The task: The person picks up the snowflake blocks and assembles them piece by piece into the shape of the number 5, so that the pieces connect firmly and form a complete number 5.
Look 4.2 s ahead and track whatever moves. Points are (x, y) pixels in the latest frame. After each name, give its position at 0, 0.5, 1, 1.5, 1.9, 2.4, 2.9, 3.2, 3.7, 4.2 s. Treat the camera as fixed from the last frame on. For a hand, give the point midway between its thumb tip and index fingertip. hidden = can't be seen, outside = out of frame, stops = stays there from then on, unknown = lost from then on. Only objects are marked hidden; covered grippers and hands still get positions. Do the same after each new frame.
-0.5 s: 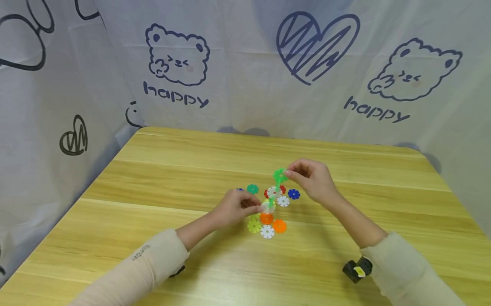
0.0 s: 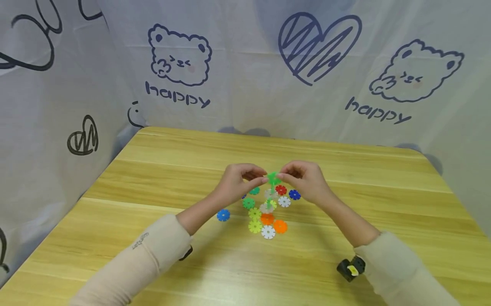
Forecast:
green and white snowflake block chain: (271, 193) (268, 192) (261, 189) stops
orange snowflake block: (281, 227) (281, 227) (281, 227) (281, 227) (281, 227) (281, 226) (281, 226) (282, 224) (285, 219) (288, 204)
left hand: (264, 176) (265, 178) (258, 174) stops
right hand: (276, 175) (271, 175) (276, 179) (278, 202) (279, 214) (276, 223) (277, 223) (278, 222) (282, 214) (288, 200)

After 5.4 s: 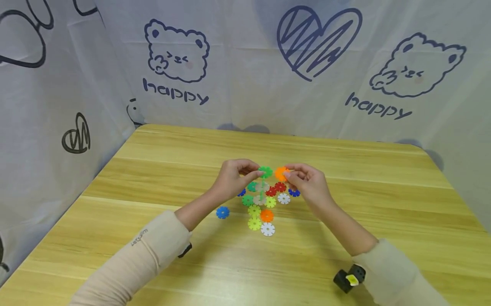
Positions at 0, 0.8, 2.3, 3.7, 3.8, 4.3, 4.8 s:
green and white snowflake block chain: (262, 187) (266, 187) (266, 183) (260, 178) stops
orange snowflake block: (282, 174) (279, 174) (279, 173) (273, 164) stops
left hand: (260, 172) (263, 172) (266, 172) (258, 164) stops
right hand: (281, 171) (279, 171) (280, 171) (268, 216) (267, 219) (265, 225) (265, 225)

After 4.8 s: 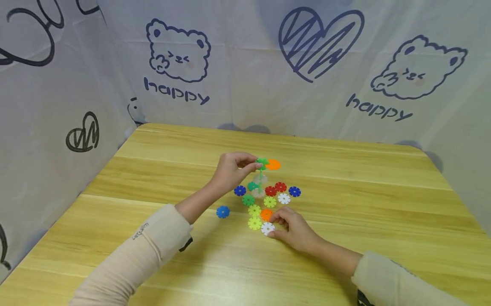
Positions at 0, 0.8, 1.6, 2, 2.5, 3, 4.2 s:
green and white snowflake block chain: (260, 178) (259, 179) (260, 180) (261, 181) (262, 182) (262, 188) (256, 181)
orange snowflake block: (273, 165) (271, 165) (273, 166) (274, 167) (276, 169) (275, 175) (268, 165)
white snowflake block: (268, 229) (275, 221) (287, 188) (288, 174) (290, 168) (289, 175) (280, 164)
right hand: (265, 225) (272, 215) (285, 186) (288, 174) (289, 169) (287, 174) (294, 166)

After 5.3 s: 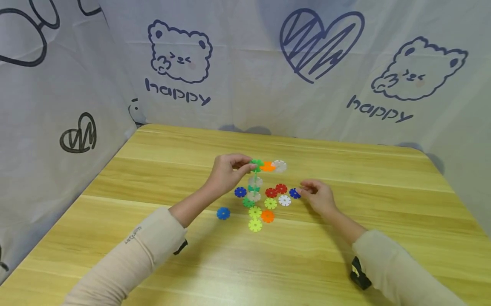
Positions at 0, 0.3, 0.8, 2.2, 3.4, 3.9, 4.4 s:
dark blue snowflake block: (295, 194) (295, 193) (296, 193) (304, 181) (297, 171) stops
right hand: (295, 186) (293, 189) (294, 190) (301, 178) (295, 169) (293, 170) (292, 172)

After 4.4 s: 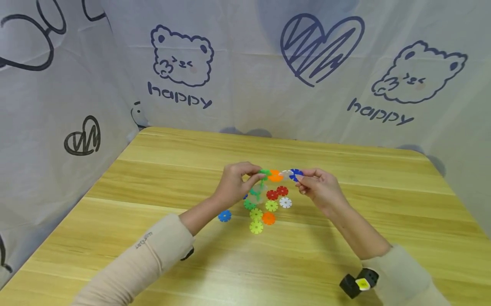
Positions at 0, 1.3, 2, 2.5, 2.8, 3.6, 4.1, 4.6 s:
green and white snowflake block chain: (259, 187) (253, 181) (250, 182) stops
orange snowflake block: (275, 176) (265, 167) (262, 167) stops
white snowflake block: (286, 174) (275, 167) (272, 166) stops
dark blue snowflake block: (296, 175) (286, 167) (283, 167) stops
white snowflake block: (285, 202) (285, 202) (287, 202) (288, 203) (288, 203) (292, 204) (300, 176) (299, 167)
left hand: (262, 174) (252, 166) (249, 166) (250, 166) (250, 167) (248, 167) stops
right hand: (293, 175) (282, 199) (282, 199) (283, 200) (284, 200) (289, 201) (299, 177) (298, 167)

